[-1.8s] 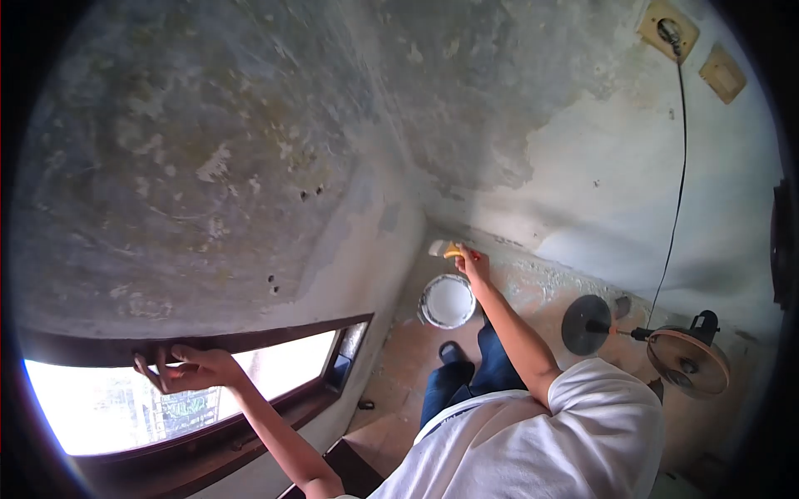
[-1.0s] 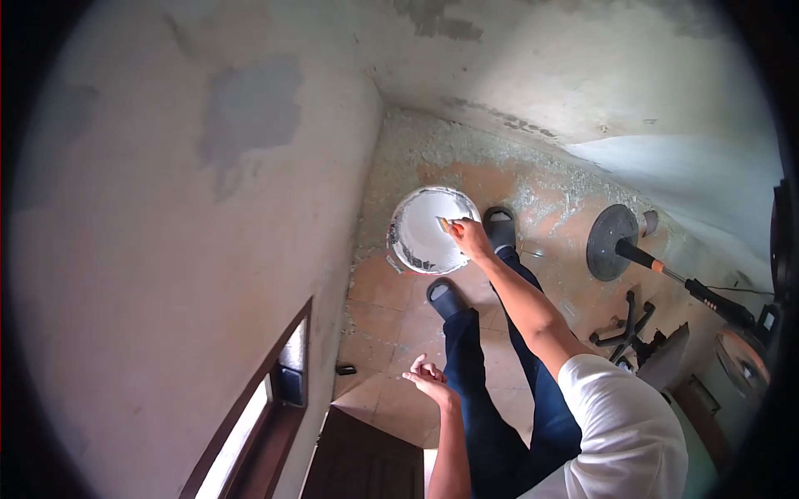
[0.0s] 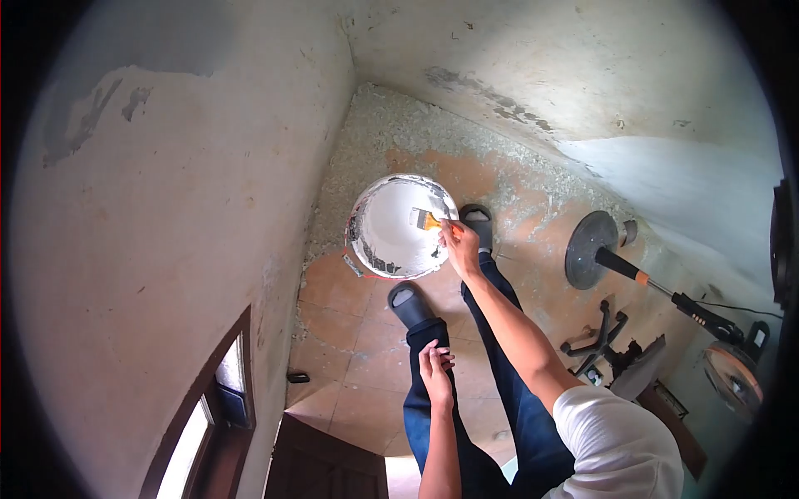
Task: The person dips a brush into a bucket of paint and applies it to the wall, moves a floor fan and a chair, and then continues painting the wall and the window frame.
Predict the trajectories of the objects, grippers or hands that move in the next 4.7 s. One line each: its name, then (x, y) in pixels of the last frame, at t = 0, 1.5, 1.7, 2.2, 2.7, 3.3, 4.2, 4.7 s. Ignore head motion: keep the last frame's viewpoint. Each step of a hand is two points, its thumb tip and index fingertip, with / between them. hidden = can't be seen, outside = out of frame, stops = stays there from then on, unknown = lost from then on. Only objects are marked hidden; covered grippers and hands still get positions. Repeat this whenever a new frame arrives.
paintbrush with yellow and red handle: (431, 222) (434, 250) (432, 250) (430, 248) (562, 486) hidden hidden hidden
left hand: (432, 349)/(437, 342) (455, 339)/(458, 334) (457, 338)/(458, 333) (449, 340)/(452, 333) outside unknown
right hand: (442, 222)/(441, 223) (447, 260)/(446, 247) (445, 259)/(445, 252) (451, 257)/(444, 259) outside/(563, 490) unknown

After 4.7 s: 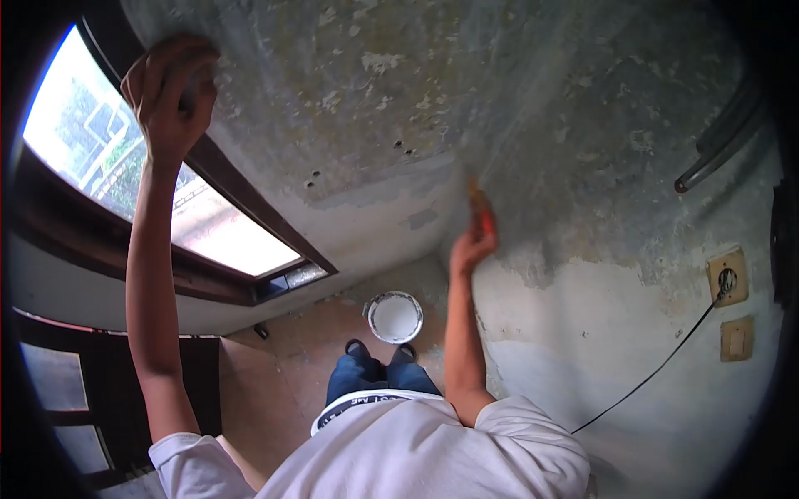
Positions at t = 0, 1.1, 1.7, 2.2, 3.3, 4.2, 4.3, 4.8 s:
paintbrush with yellow and red handle: (476, 196) (432, 205) (385, 215) (329, 240) (352, 224) (305, 246) (313, 247) (466, 203)
left hand: (195, 75)/(210, 53) (207, 72)/(219, 54) (226, 93)/(231, 77) (223, 93)/(229, 79) (217, 96)/(220, 84) (213, 103)/(210, 85) (212, 103)/(209, 84) (221, 97)/(226, 83)
right hand: (472, 211)/(473, 203) (427, 223)/(431, 211) (390, 230)/(395, 216) (337, 255)/(340, 241) (355, 244)/(359, 228) (324, 268)/(313, 258) (328, 264)/(320, 251) (463, 219)/(468, 210)

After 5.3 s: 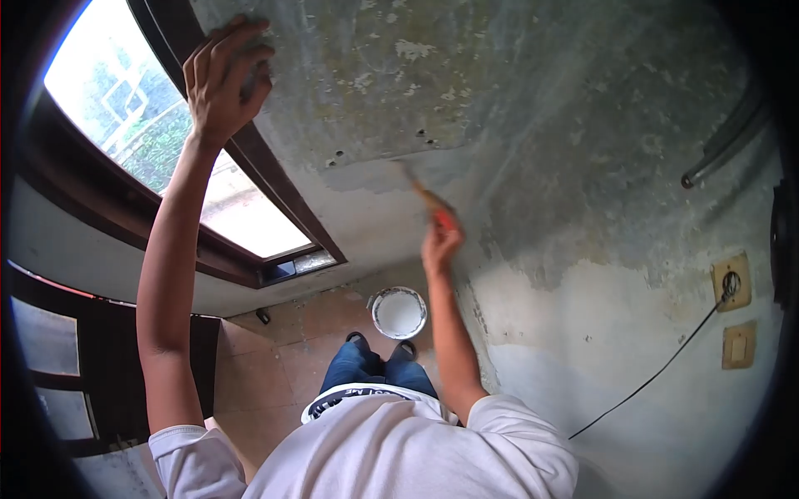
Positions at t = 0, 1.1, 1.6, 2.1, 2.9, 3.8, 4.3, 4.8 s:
paintbrush with yellow and red handle: (426, 196) (470, 182) (494, 176) (356, 215) (417, 215) (413, 202) (435, 210) (424, 256)
left hand: (258, 64)/(266, 52) (261, 61)/(267, 52) (260, 61)/(267, 52) (261, 60)/(267, 50) (261, 63)/(267, 53) (266, 65)/(272, 54) (268, 62)/(273, 52) (279, 90)/(277, 64)
right hand: (431, 210)/(432, 206) (468, 197)/(470, 188) (495, 194)/(499, 186) (364, 230)/(365, 215) (420, 228)/(423, 219) (414, 221)/(417, 216) (432, 223)/(439, 213) (446, 269)/(441, 265)

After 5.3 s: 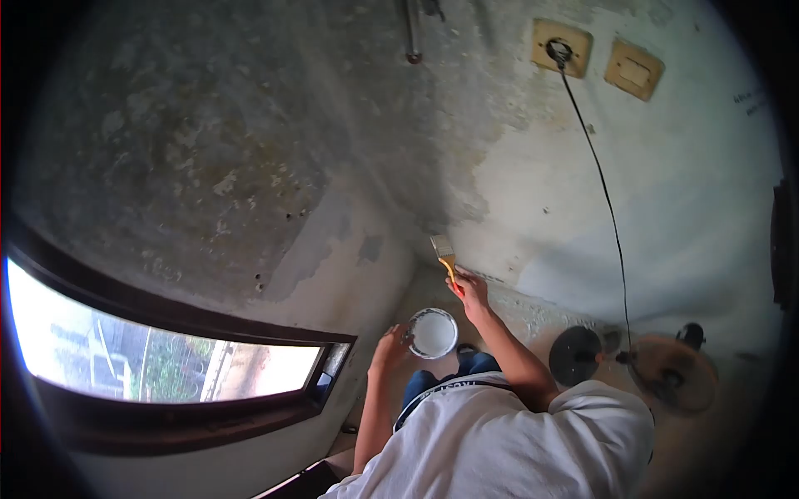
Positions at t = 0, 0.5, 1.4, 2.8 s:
paintbrush with yellow and red handle: (447, 262) (431, 329) (412, 354) (597, 445)
left hand: (414, 340)/(412, 329) (403, 353)/(412, 356) (417, 362)/(418, 368) (594, 450)/(587, 453)
right hand: (456, 277)/(454, 267) (430, 338)/(434, 331) (461, 416)/(467, 412) outside

